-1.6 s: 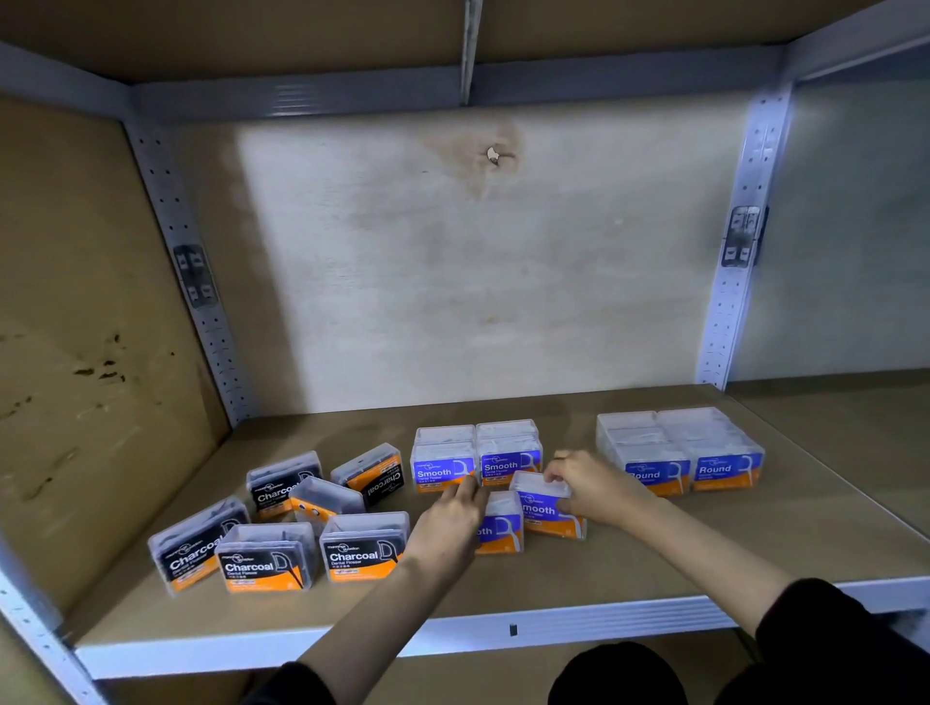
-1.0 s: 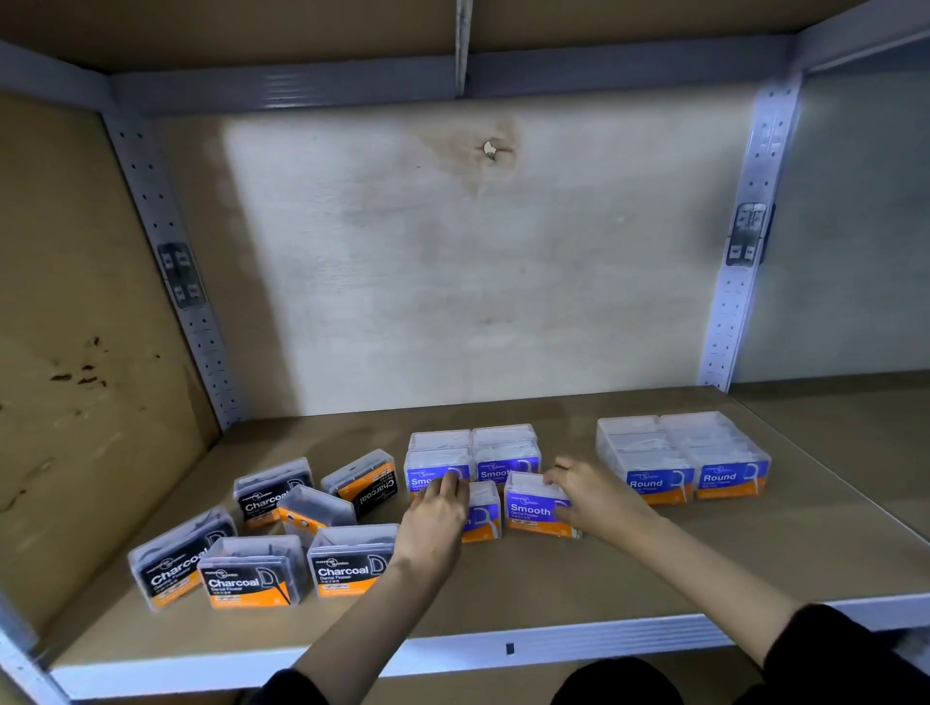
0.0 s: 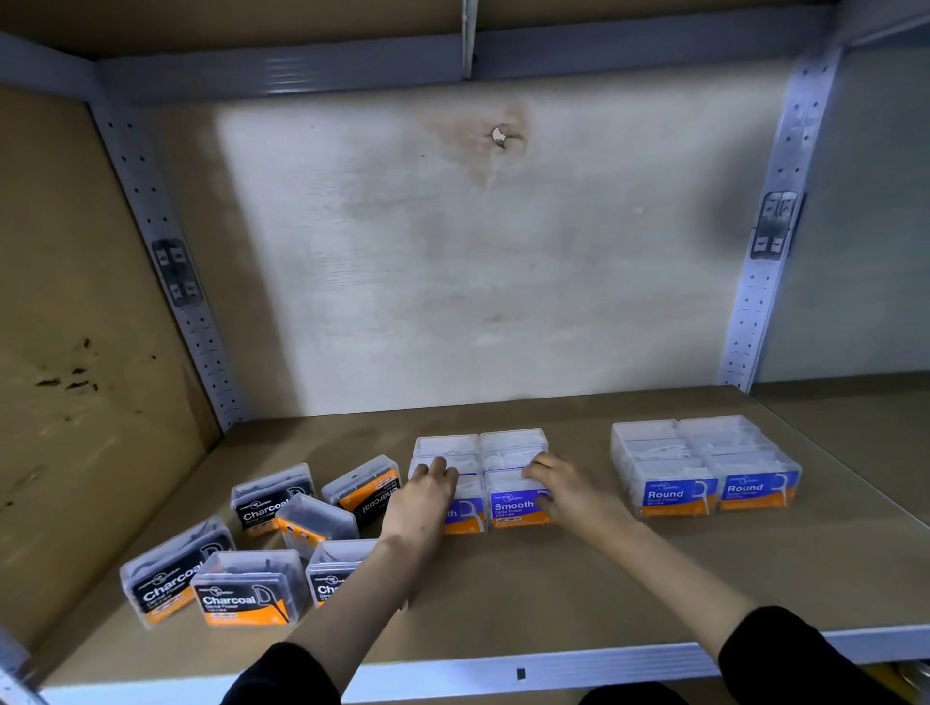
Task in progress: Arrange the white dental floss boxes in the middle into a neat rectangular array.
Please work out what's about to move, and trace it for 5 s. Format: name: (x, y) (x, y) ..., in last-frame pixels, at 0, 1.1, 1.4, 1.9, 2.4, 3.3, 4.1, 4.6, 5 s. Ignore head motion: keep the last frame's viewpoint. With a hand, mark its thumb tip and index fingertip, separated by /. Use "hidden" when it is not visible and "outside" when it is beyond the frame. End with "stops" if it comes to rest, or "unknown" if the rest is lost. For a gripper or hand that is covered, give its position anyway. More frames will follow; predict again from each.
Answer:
left hand: (438, 494)/(448, 464) (430, 466)/(428, 445) (389, 458)/(400, 478) (396, 472)/(396, 459) (413, 439)/(411, 443) (414, 432)/(418, 434) stops
right hand: (528, 490)/(517, 462) (530, 459)/(523, 451) (561, 440)/(544, 436) (576, 441)/(562, 430) (566, 443)/(555, 433) (554, 449)/(535, 444) stops

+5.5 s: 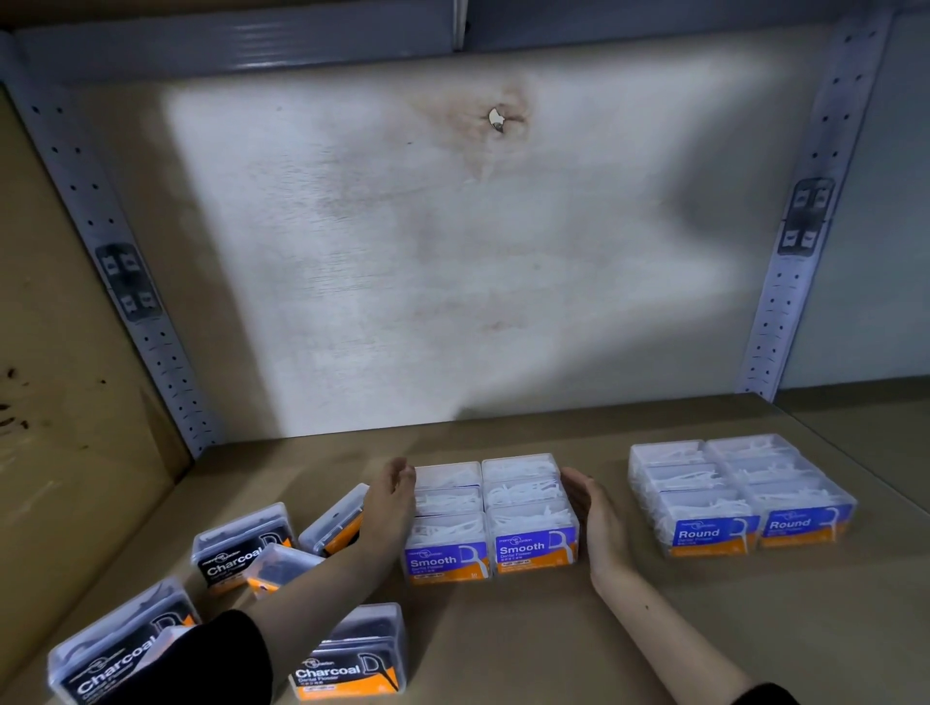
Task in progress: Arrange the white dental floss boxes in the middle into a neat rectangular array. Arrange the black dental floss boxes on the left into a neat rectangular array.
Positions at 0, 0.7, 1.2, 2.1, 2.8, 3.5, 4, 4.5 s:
left hand: (406, 465)/(403, 456) (448, 557)/(455, 547) (435, 680)/(453, 645) (438, 551)/(448, 521) (446, 540)/(452, 498) (396, 543)/(397, 510) (223, 538)/(242, 512) (207, 540)/(232, 511)
right hand: (582, 482)/(558, 473) (546, 567)/(547, 588) (524, 676)/(516, 654) (522, 564)/(513, 540) (519, 529)/(503, 502) (461, 533)/(444, 513) (364, 514)/(348, 506) (340, 527)/(323, 514)

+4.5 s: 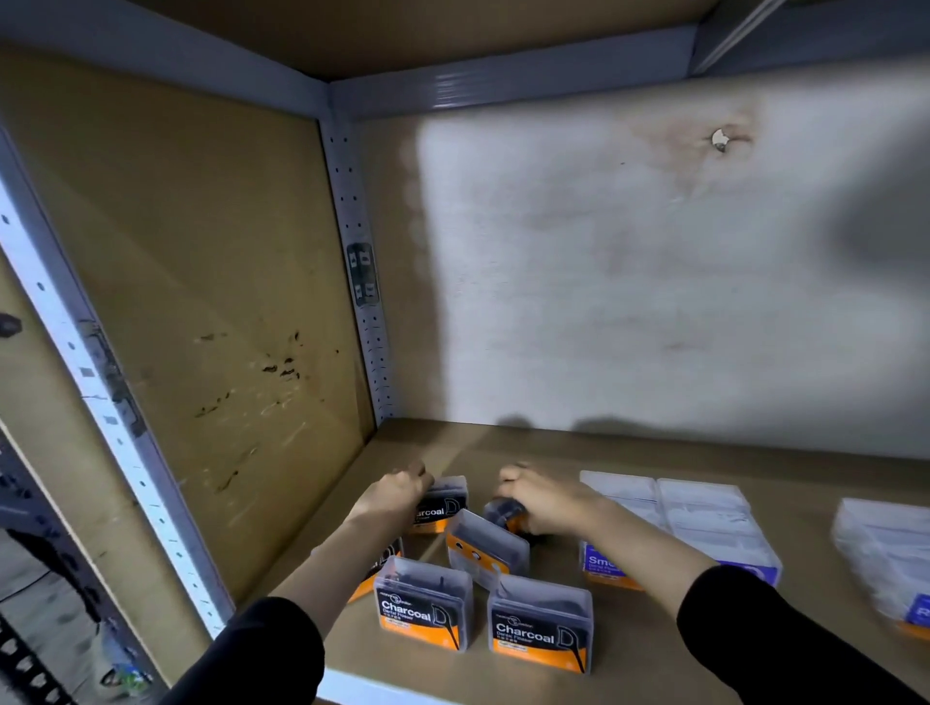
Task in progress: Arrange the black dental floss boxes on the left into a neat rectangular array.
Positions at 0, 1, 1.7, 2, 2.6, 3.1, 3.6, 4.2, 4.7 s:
black Charcoal floss box: (434, 503) (420, 495) (420, 497) (418, 490) (420, 486) (419, 486) (420, 486) (412, 484) (412, 484)
black Charcoal floss box: (507, 515) (498, 492) (497, 501) (483, 494) (476, 492) stops
black Charcoal floss box: (375, 568) (375, 568) (375, 568) (375, 568) (375, 568) (375, 568) (375, 568) (353, 574) (355, 572)
left hand: (409, 494)/(423, 475) (389, 491)/(405, 475) (386, 491)/(406, 473) (389, 484)/(410, 469) (394, 475)/(413, 459) (396, 477)/(412, 464) (394, 480)/(415, 458) (382, 519)/(379, 516) (366, 542)/(375, 517)
right hand: (519, 510)/(501, 496) (512, 528)/(535, 504) (513, 492)/(492, 479) (495, 485)/(475, 470) (488, 483)/(472, 474) (488, 483)/(472, 475) (482, 481)/(468, 477) (465, 541)/(483, 540) (471, 535)/(492, 518)

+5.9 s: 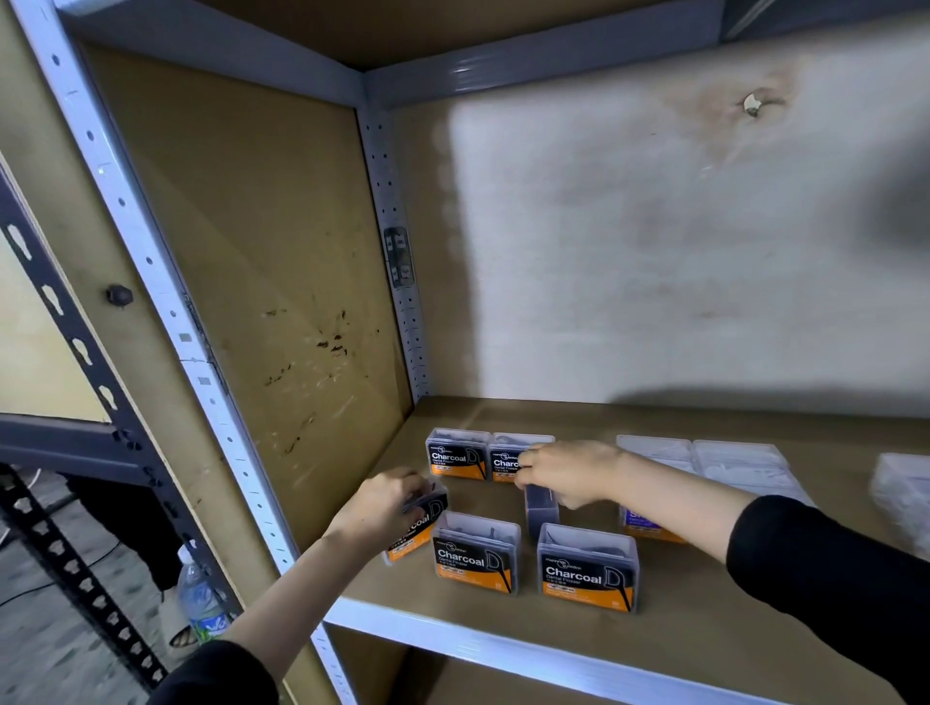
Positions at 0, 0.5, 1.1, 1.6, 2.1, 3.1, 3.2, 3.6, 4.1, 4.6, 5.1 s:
black Charcoal floss box: (416, 523) (429, 499) (446, 487) (456, 476) (455, 474) (452, 461) stops
black Charcoal floss box: (541, 506) (541, 506) (528, 492) (519, 478) (518, 477) (520, 465) stops
black Charcoal floss box: (475, 552) (475, 552) (475, 552) (475, 552) (475, 552) (475, 552) (478, 554) (478, 554) (451, 513) (446, 497) (447, 493)
black Charcoal floss box: (587, 567) (587, 567) (587, 567) (587, 567) (587, 567) (587, 567) (586, 567) (582, 566) (527, 521) (510, 504) (510, 499)
left hand: (420, 499)/(427, 479) (433, 486)/(449, 468) (431, 485)/(452, 454) (440, 473)/(461, 447) (440, 468)/(459, 443) (465, 512)/(477, 509) (473, 508)/(480, 511) (472, 566)/(477, 531) (431, 521)/(446, 492) (429, 494)/(443, 465) (432, 491)/(443, 463)
right hand: (552, 480)/(517, 478) (527, 504)/(533, 480) (540, 483)/(525, 468) (535, 467)/(521, 457) (533, 468)/(519, 455) (556, 515)/(544, 509) (563, 524)/(553, 522) (580, 555)/(564, 531) (541, 506)/(521, 486) (529, 489)/(507, 478) (526, 487)/(508, 474)

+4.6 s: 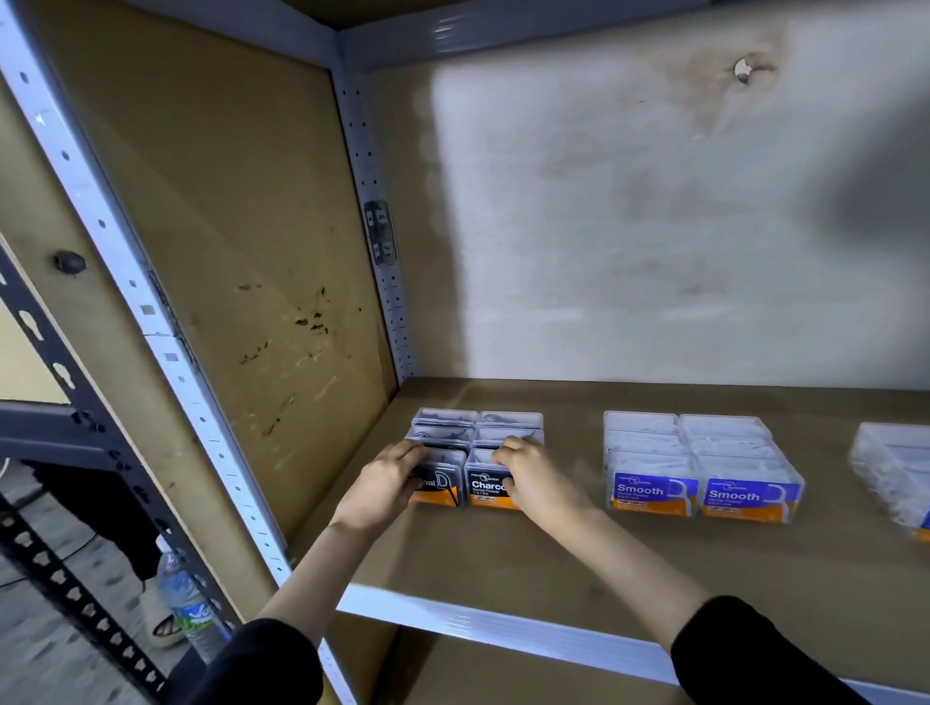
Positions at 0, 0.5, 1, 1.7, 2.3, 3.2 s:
left hand: (416, 473)/(429, 445) (419, 471)/(430, 443) (422, 473)/(431, 443) (373, 438)/(389, 427) (396, 428)/(420, 418) (391, 433)/(418, 425)
right hand: (517, 466)/(495, 456) (514, 464)/(496, 452) (509, 461)/(494, 446) (576, 438)/(562, 424) (551, 435)/(532, 418) (565, 449)/(546, 426)

